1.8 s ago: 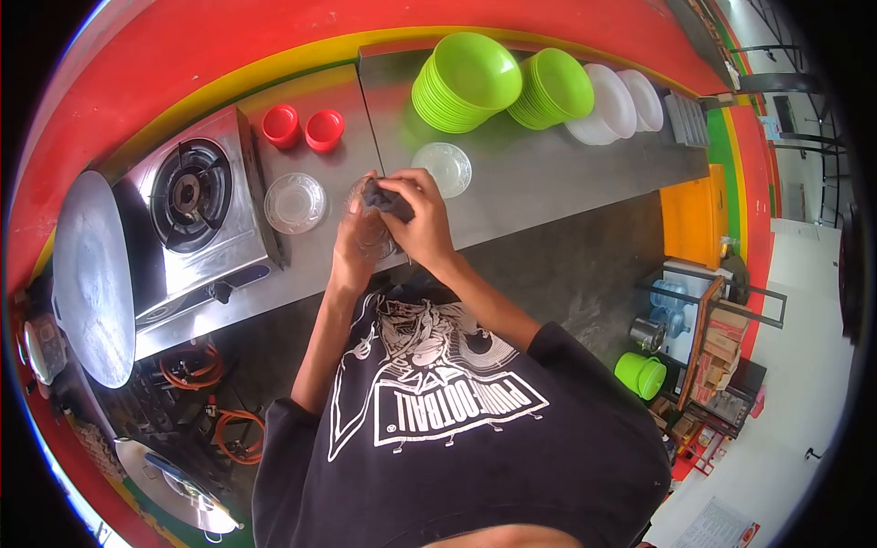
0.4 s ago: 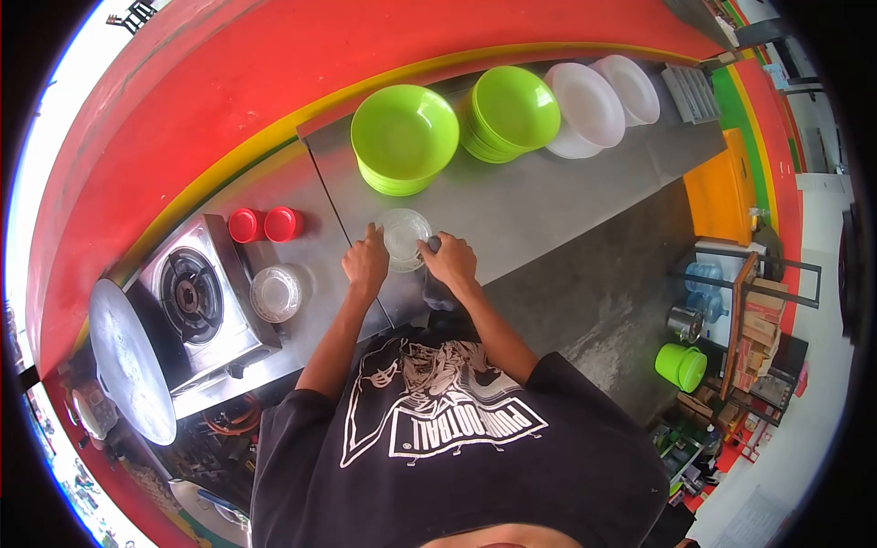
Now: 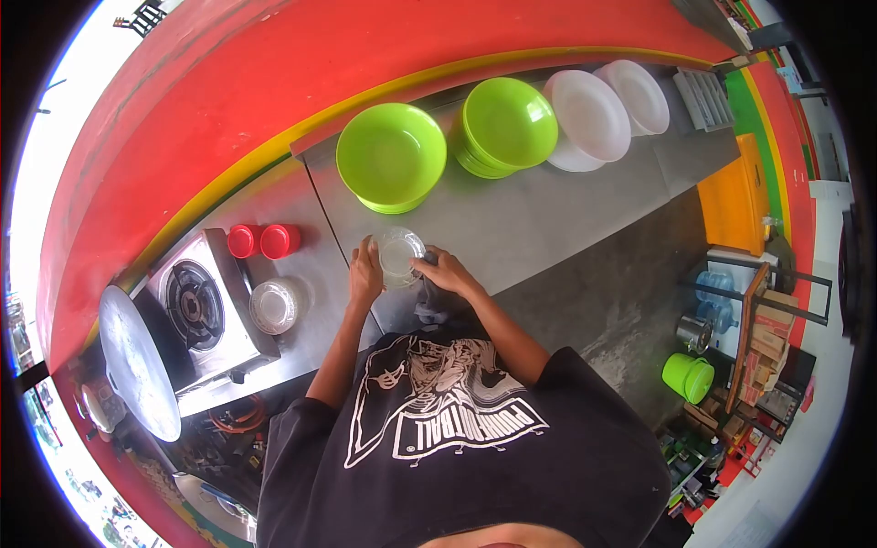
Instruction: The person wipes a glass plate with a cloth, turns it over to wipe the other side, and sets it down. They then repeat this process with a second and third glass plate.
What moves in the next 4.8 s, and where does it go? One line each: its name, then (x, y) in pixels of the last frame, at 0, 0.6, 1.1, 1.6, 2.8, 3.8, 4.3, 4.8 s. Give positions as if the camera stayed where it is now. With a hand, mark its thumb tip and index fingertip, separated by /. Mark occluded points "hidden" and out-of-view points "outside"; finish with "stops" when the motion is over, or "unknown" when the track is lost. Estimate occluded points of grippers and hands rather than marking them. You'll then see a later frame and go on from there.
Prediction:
dark gray cloth: (433, 292) (480, 252) (481, 252) (476, 250) (487, 254) (404, 268) (381, 277) (386, 283)
clear glass plate: (397, 253) (451, 214) (459, 202) (459, 201) (455, 202) stops
stack of clear glass plates: (397, 258) (452, 216) (460, 204) (458, 204) (455, 205) stops
clear glass plate: (274, 306) (274, 306) (274, 306) (274, 306) (274, 306) (274, 306) (275, 304) (265, 325)
left hand: (374, 243)/(372, 234) (430, 210)/(417, 206) (433, 200)/(422, 199) (433, 225)/(416, 222) (449, 207)/(428, 219) (312, 303)/(321, 307) (270, 322)/(291, 327) (255, 339)/(271, 342)
right hand: (412, 261)/(423, 250) (467, 210)/(469, 211) (496, 187)/(491, 197) (496, 203)/(494, 204) (494, 216)/(487, 209) (402, 280)/(407, 249) (378, 285)/(378, 258) (375, 279)/(385, 260)

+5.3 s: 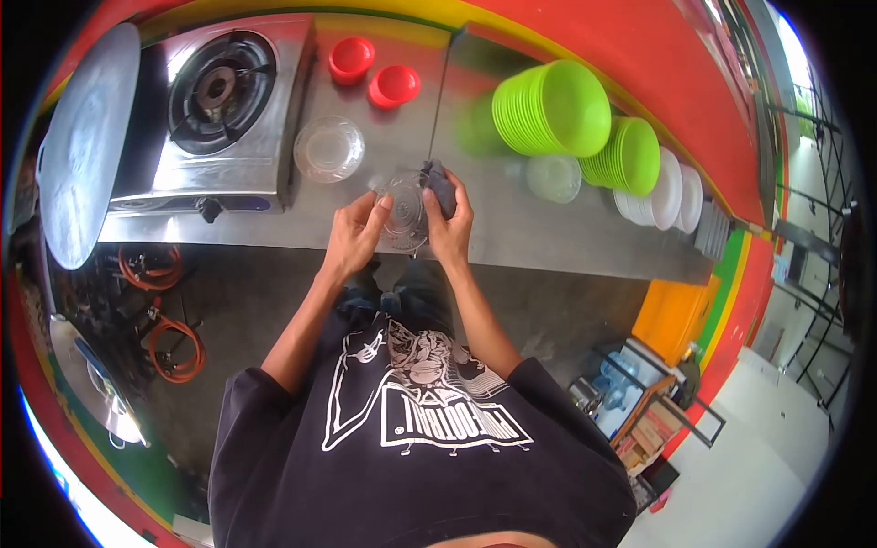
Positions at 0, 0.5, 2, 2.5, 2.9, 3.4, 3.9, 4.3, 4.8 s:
dark gray cloth: (438, 190) (400, 232) (553, 264) (554, 261) (550, 289) (580, 296) (573, 274) (566, 272) (565, 265)
clear glass plate: (404, 210) (403, 224) (538, 272) (528, 272) (523, 270) (540, 273) (554, 282) (561, 255) (561, 260)
left hand: (387, 198)/(382, 209) (373, 194)/(415, 180) (536, 274)/(544, 229) (528, 260)/(543, 228) (526, 274)/(530, 227) (523, 265)/(531, 237) (569, 258)/(548, 277) (565, 264)/(563, 272) (577, 258)/(571, 260)
right hand: (426, 191)/(439, 169) (407, 262)/(397, 229) (553, 281)/(557, 263) (551, 276)/(559, 255) (546, 306)/(550, 286) (571, 304)/(580, 279) (589, 244)/(572, 244) (597, 223)/(577, 225) (593, 222)/(575, 222)

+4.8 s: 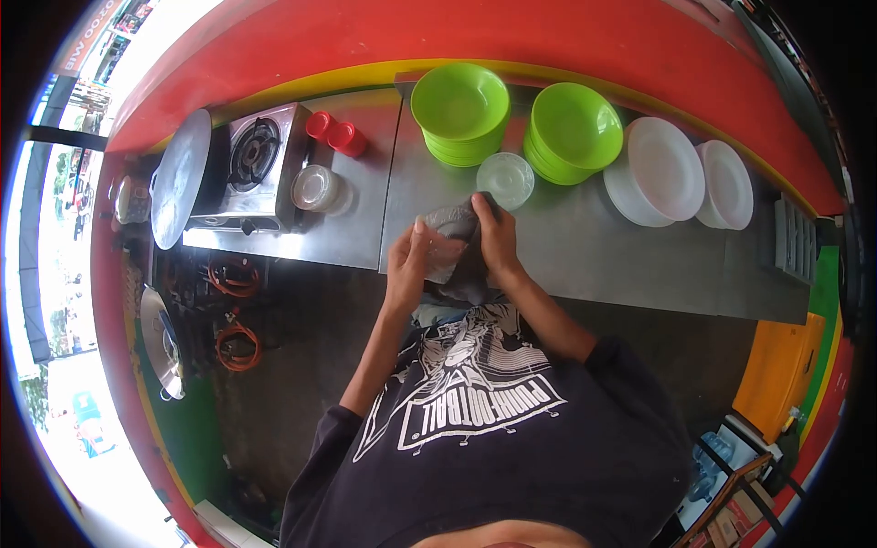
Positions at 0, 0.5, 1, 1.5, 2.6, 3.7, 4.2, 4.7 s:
dark gray cloth: (459, 251) (463, 202) (419, 202) (483, 231) (466, 264) (433, 240) (403, 251) (354, 224)
clear glass plate: (447, 242) (458, 243) (419, 221) (437, 241) (441, 213) (404, 180) stops
left hand: (420, 223)/(441, 235) (443, 223)/(457, 231) (404, 214)/(419, 204) (430, 234)/(446, 225) (436, 244)/(441, 225) (330, 202)/(321, 183) (321, 203)/(322, 187) (289, 192)/(300, 193)
right hand: (478, 195)/(467, 204) (457, 198)/(460, 184) (426, 231)/(420, 195) (425, 237)/(415, 218) (460, 215)/(465, 222) (426, 245)/(444, 228) (398, 249)/(419, 242) (361, 218)/(372, 209)

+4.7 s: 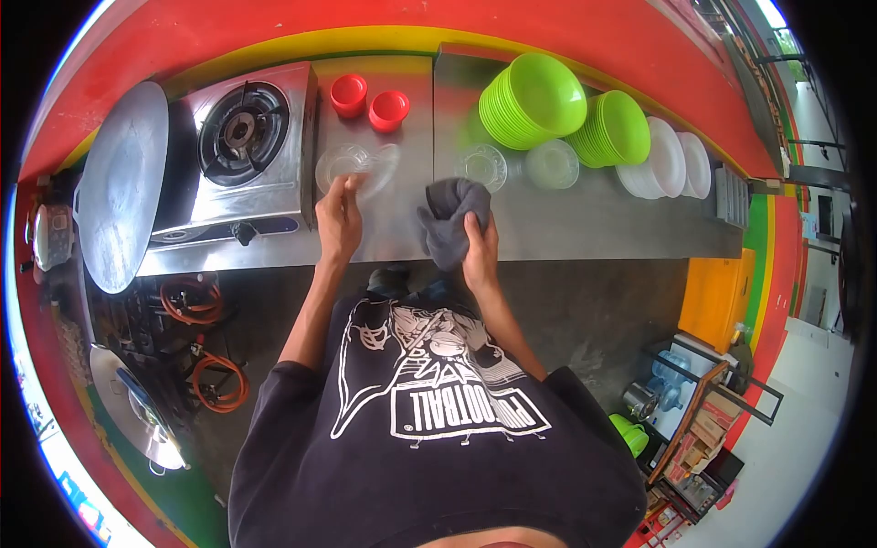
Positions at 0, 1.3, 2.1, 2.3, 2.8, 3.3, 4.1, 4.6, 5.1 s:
dark gray cloth: (451, 218) (441, 246) (436, 198) (434, 197) (435, 205) (448, 202) (443, 193) (486, 204) (451, 204)
clear glass plate: (367, 171) (416, 254) (421, 199) (416, 229) (415, 207) (431, 200) (427, 205) (448, 214) (436, 221)
left hand: (352, 181)/(359, 182) (425, 214)/(417, 237) (388, 182)/(407, 204) (403, 181)/(411, 208) (384, 176)/(407, 204) (403, 181)/(428, 200) (400, 188)/(418, 213) (418, 179)/(433, 201) (423, 181)/(463, 179)
right hand: (471, 211)/(466, 199) (432, 187)/(429, 204) (449, 148)/(434, 163) (418, 163)/(423, 175) (431, 158)/(432, 173) (454, 158)/(448, 171) (443, 200)/(453, 172) (485, 185)/(484, 194) (442, 211)/(454, 192)

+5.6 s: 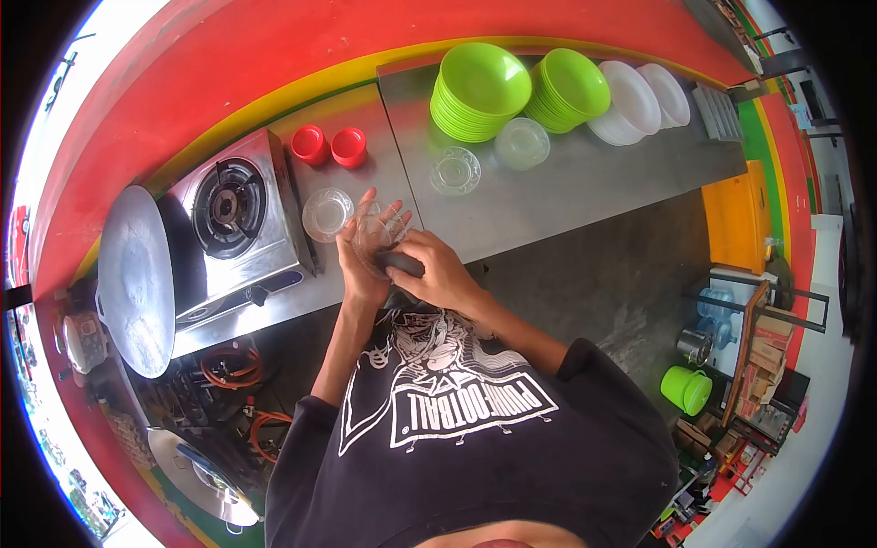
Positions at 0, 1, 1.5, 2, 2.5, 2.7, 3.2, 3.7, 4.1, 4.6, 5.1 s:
dark gray cloth: (400, 263) (410, 250) (443, 218) (494, 208) (500, 204) (503, 200) (500, 205) (502, 203) (489, 217) (467, 230) (396, 223)
clear glass plate: (381, 238) (420, 227) (451, 191) (490, 168) (493, 153) (491, 155) (483, 162) (485, 161) (477, 164) (479, 156) (479, 156)
clear glass plate: (327, 214) (327, 214) (327, 214) (327, 214) (327, 214) (327, 214) (327, 214) (327, 214) (327, 214) (327, 214) (355, 198)
left hand: (346, 221)/(374, 192) (374, 207)/(418, 181) (397, 194)/(418, 167) (448, 165)/(457, 161) (466, 162)/(459, 156) (462, 162)/(453, 154) (453, 170)/(445, 161) (455, 168)/(446, 164) (453, 169)/(445, 164) (421, 188)/(423, 203) (345, 214)/(353, 231)
right hand: (392, 274)/(391, 252) (406, 268)/(398, 244) (439, 234)/(442, 209) (487, 192)/(488, 190) (498, 174)/(507, 176) (498, 169)/(505, 172) (491, 172)/(499, 173) (504, 169)/(503, 172) (505, 183)/(504, 187) (467, 213)/(471, 210) (372, 203)/(384, 203)

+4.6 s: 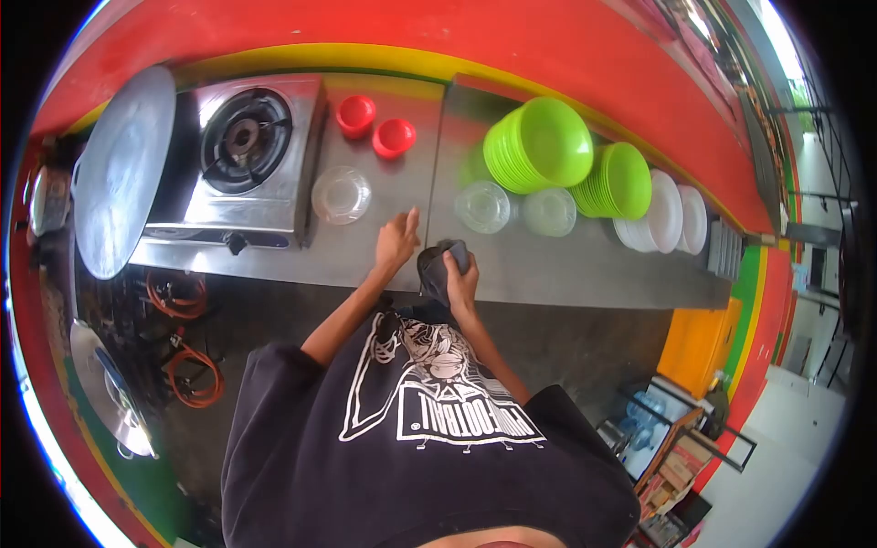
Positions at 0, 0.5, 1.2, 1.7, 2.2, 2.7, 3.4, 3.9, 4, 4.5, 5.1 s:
dark gray cloth: (440, 269) (378, 234) (381, 259) (399, 283) (358, 245) (369, 288) (377, 262) (369, 257) (377, 245) (398, 269) (400, 276)
clear glass plate: (341, 195) (344, 195) (347, 206) (355, 257) (361, 255) (351, 250) (349, 263) (363, 244) (367, 241) (387, 219) (396, 210)
left hand: (416, 212)/(411, 225) (334, 205)/(335, 222) (344, 223)/(344, 237) (322, 250)/(361, 206) (338, 225)/(381, 202) (322, 243)/(355, 199) (338, 249)/(362, 212) (341, 236)/(388, 220) (342, 234)/(386, 218) (344, 212)/(389, 200) (367, 200)/(403, 185)
right hand: (448, 254)/(453, 251) (363, 206)/(375, 209) (377, 223)/(375, 224) (388, 263)/(389, 258) (370, 267)/(360, 236) (369, 289)/(369, 256) (387, 266)/(378, 243) (378, 270)/(363, 244) (387, 257)/(379, 229) (405, 273)/(401, 248) (396, 280)/(394, 253)

